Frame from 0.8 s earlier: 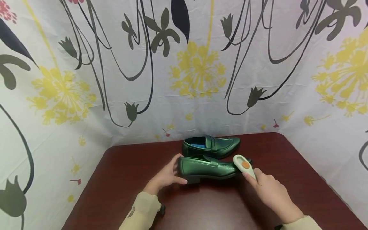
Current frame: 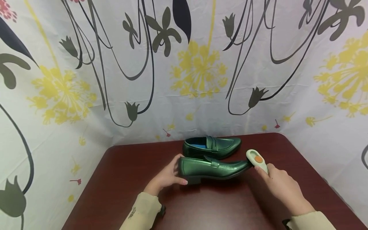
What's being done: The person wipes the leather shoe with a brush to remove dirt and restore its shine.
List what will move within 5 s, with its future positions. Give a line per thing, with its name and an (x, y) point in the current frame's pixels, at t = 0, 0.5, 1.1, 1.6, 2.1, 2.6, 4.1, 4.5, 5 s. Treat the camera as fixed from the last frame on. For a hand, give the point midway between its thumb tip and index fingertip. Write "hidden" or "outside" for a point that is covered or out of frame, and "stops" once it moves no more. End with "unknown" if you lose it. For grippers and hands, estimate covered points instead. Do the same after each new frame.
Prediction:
white shoe brush with orange button: (258, 160) (255, 162) (251, 165) (243, 167) (232, 169) (225, 168) (192, 166) (187, 167) (187, 171)
right hand: (265, 170) (261, 172) (256, 175) (248, 177) (237, 179) (231, 179) (199, 176) (195, 177) (196, 180)

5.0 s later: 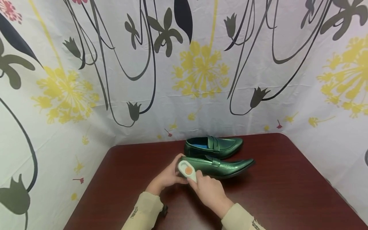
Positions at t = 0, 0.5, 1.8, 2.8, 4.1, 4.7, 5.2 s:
green leather loafer: (214, 168) (214, 168) (214, 162) (214, 169) (217, 178) (217, 178) (213, 179)
white shoe brush with orange button: (188, 171) (192, 173) (216, 176) (246, 168) (262, 171) (255, 167) (219, 170)
left hand: (190, 168) (190, 168) (189, 167) (190, 168) (192, 178) (195, 180) (195, 176)
right hand: (197, 180) (201, 182) (227, 185) (253, 178) (268, 182) (259, 178) (224, 179)

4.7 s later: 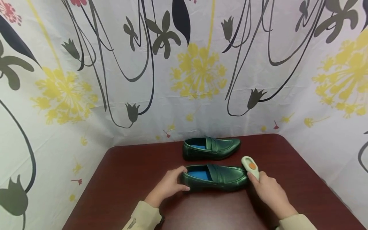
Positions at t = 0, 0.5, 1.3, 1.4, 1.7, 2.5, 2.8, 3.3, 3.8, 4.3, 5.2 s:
white shoe brush with orange button: (252, 167) (216, 170) (226, 175) (227, 175) (230, 176) (247, 175) (253, 174) (257, 171) (258, 171) (258, 170) (249, 167)
left hand: (193, 181) (194, 177) (195, 177) (195, 177) (195, 176) (195, 177) (194, 177) (189, 164) (189, 168) (188, 169) (189, 173)
right hand: (256, 177) (222, 179) (232, 186) (233, 186) (235, 187) (254, 188) (261, 184) (265, 180) (265, 180) (264, 181) (256, 180)

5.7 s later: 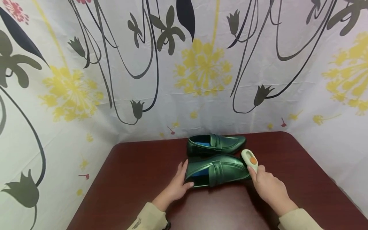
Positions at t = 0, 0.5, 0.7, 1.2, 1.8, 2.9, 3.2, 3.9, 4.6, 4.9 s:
green leather loafer: (219, 172) (217, 175) (217, 176) (212, 177) (224, 168) (221, 168) (208, 179) (213, 178) (218, 176) (218, 176)
white shoe brush with orange button: (252, 161) (244, 162) (238, 162) (219, 163) (196, 167) (202, 172) (214, 169) (243, 172) (250, 170) (238, 165)
right hand: (258, 173) (250, 174) (245, 174) (229, 174) (206, 176) (212, 181) (224, 180) (253, 185) (258, 182) (246, 177)

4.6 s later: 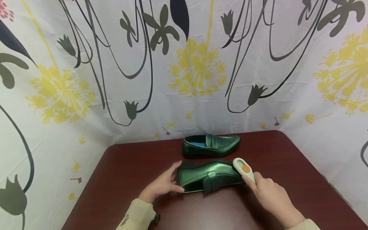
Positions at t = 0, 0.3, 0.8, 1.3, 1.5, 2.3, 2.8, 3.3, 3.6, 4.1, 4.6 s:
green leather loafer: (214, 176) (214, 176) (209, 178) (201, 178) (198, 179) (217, 170) (217, 169) (218, 168) (206, 179) (215, 176) (216, 176)
white shoe brush with orange button: (246, 169) (234, 165) (213, 162) (198, 164) (194, 164) (183, 177) (194, 177) (206, 172) (215, 170) (239, 172) (256, 170)
right hand: (253, 181) (241, 176) (223, 173) (208, 174) (203, 173) (194, 184) (204, 185) (216, 181) (225, 180) (248, 184) (264, 182)

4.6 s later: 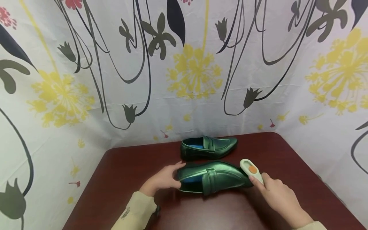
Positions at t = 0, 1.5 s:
green leather loafer: (214, 178) (212, 169)
left hand: (187, 174) (180, 164)

